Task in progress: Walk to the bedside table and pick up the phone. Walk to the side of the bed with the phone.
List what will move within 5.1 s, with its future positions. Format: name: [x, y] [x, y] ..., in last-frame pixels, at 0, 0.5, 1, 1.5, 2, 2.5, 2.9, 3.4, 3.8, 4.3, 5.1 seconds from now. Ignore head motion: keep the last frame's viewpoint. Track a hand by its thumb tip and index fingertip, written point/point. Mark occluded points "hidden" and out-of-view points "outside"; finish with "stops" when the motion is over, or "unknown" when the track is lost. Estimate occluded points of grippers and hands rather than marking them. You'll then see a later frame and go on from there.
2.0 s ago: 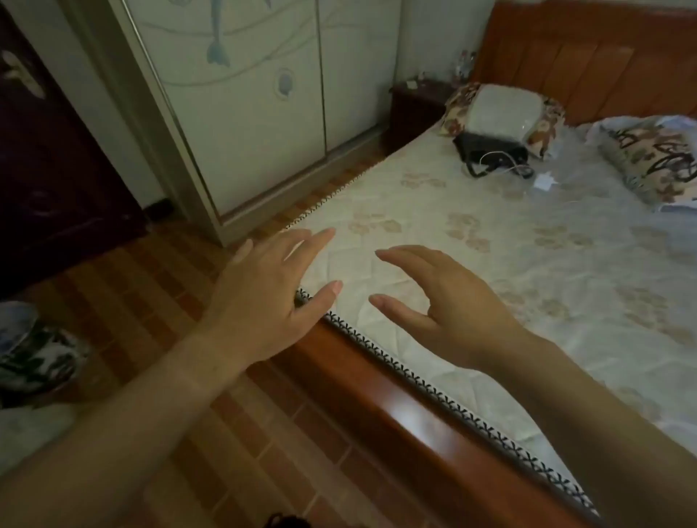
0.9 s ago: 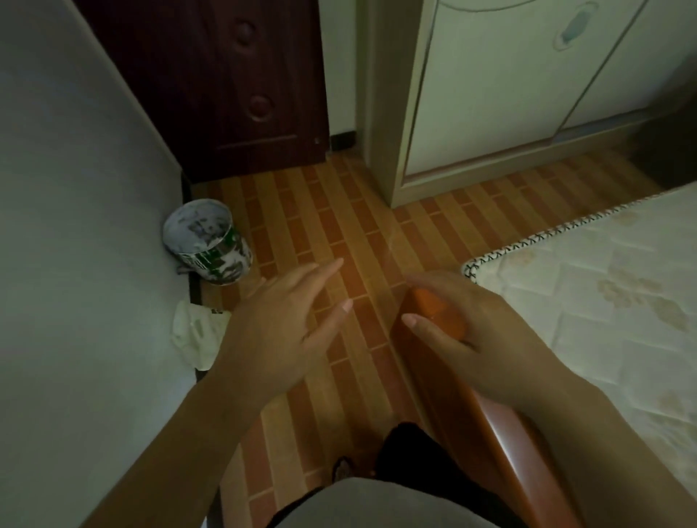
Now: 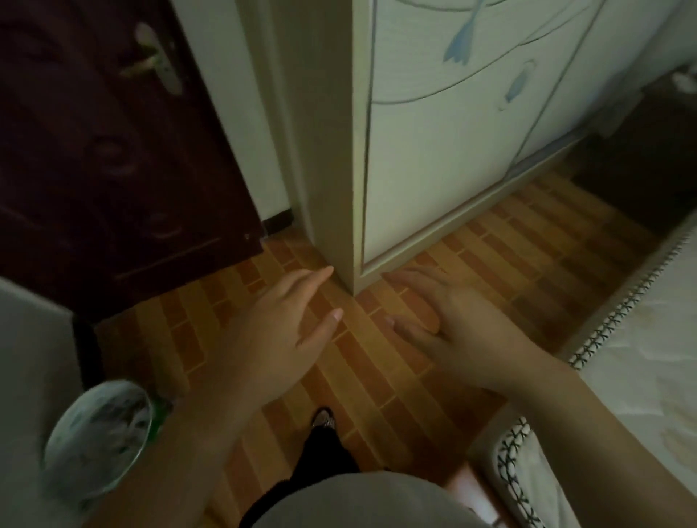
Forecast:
left hand: [342, 310]/[336, 259] [476, 165]/[487, 147] [631, 65]/[641, 57] outside outside outside outside outside [682, 73]/[685, 70] [682, 75]/[684, 72] [689, 54]/[691, 50]
right hand: [387, 320]/[378, 271] [497, 191]/[509, 161] [641, 85]/[662, 64] [683, 3]/outside outside outside outside outside [675, 83]/[695, 82] [679, 84]/outside [690, 68]/outside

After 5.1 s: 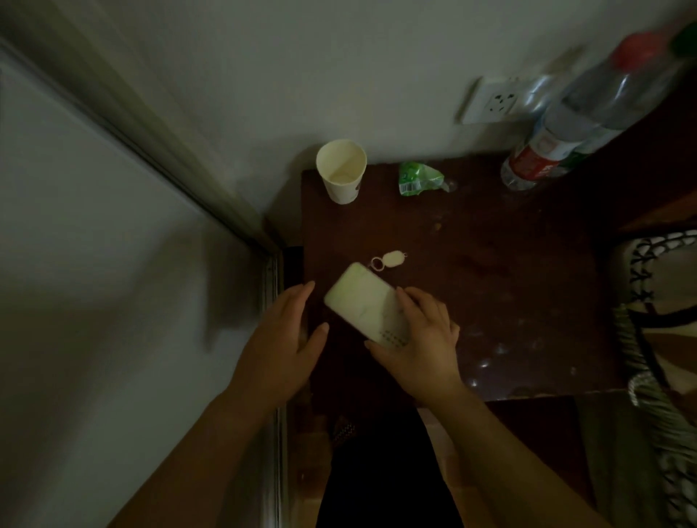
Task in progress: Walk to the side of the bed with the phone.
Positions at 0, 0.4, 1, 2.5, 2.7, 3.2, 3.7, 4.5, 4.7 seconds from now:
pale green phone with charm: [370, 306] [421, 322] hidden hidden hidden hidden hidden hidden hidden
left hand: [328, 320]/[314, 275] [293, 391]/[253, 260] unknown
right hand: [367, 340]/[398, 284] [415, 436]/[480, 266] unknown

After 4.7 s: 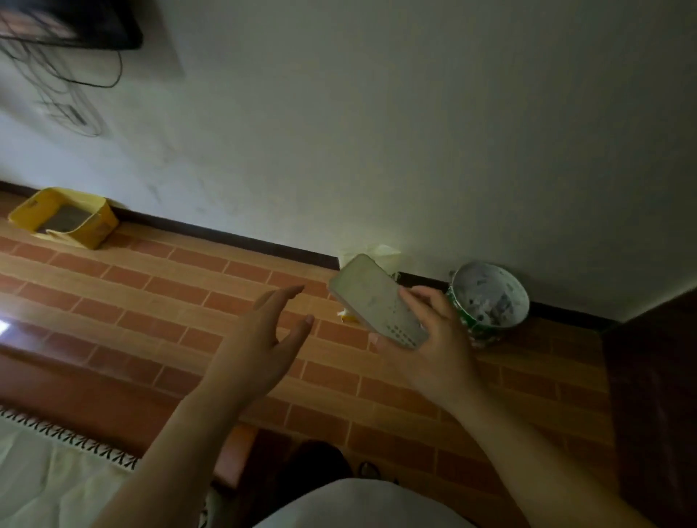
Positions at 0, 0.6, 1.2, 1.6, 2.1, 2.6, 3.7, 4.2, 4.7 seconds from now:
pale green phone with charm: [379, 302] [206, 152] [69, 83] outside outside outside outside outside outside
left hand: [314, 319]/[306, 276] [162, 164]/[152, 150] [38, 94]/[24, 91] outside outside outside outside outside outside
right hand: [373, 334]/[400, 278] [204, 166]/[221, 141] [72, 89]/[78, 75] outside outside outside outside outside outside

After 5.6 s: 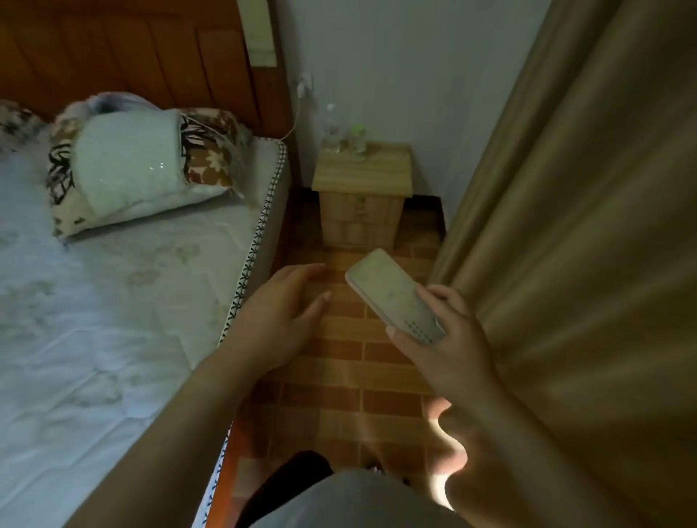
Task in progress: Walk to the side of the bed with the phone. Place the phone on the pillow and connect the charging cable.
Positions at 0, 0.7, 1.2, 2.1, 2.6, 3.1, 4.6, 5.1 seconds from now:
pale green phone with charm: [394, 297] [277, 102] [250, 59] [200, 61] [191, 83] [188, 109] [192, 113] [189, 102]
white charging cable: [285, 136] [285, 136] [285, 136] [285, 136] [285, 136] [194, 122] [200, 128] [190, 110]
left hand: [329, 292]/[326, 260] [235, 92]/[230, 88] [215, 62]/[209, 58] [164, 73]/[154, 74] [161, 103]/[149, 109] [167, 111]/[155, 115] [172, 114]/[171, 119] [170, 98]/[169, 99]
right hand: [389, 331]/[411, 277] [273, 112]/[288, 95] [251, 61]/[258, 57] [201, 62]/[207, 59] [194, 85]/[195, 80] [192, 113]/[188, 104] [197, 118]/[183, 108] [195, 106]/[181, 100]

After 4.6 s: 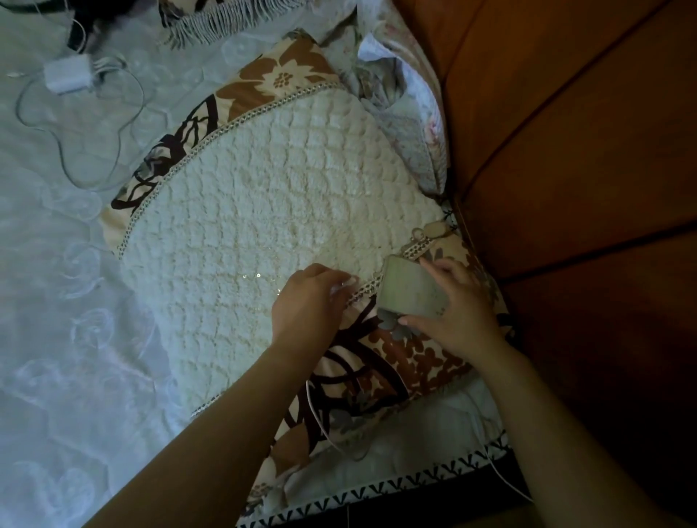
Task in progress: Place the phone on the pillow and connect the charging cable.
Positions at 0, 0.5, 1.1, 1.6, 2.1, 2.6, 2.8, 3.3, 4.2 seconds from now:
pale green phone with charm: [415, 291] [413, 303] [414, 355] [388, 396] [397, 400] [406, 412] [395, 410] [392, 348] [352, 242]
white charging cable: [314, 412] [307, 402] [290, 425] [281, 418] [277, 420] [279, 427] [277, 425] [292, 398] [292, 358]
left hand: [354, 283]/[351, 275] [352, 297]/[358, 288] [315, 365]/[331, 343] [291, 384]/[312, 361] [295, 392]/[306, 375] [308, 402]/[311, 381] [303, 392]/[306, 372] [322, 325]/[327, 313] [309, 249]/[300, 212]
right hand: [401, 318]/[422, 255] [398, 339]/[419, 266] [388, 421]/[413, 285] [355, 468]/[383, 309] [359, 477]/[398, 312] [372, 484]/[409, 324] [362, 486]/[394, 327] [361, 414]/[398, 281] [343, 269]/[360, 212]

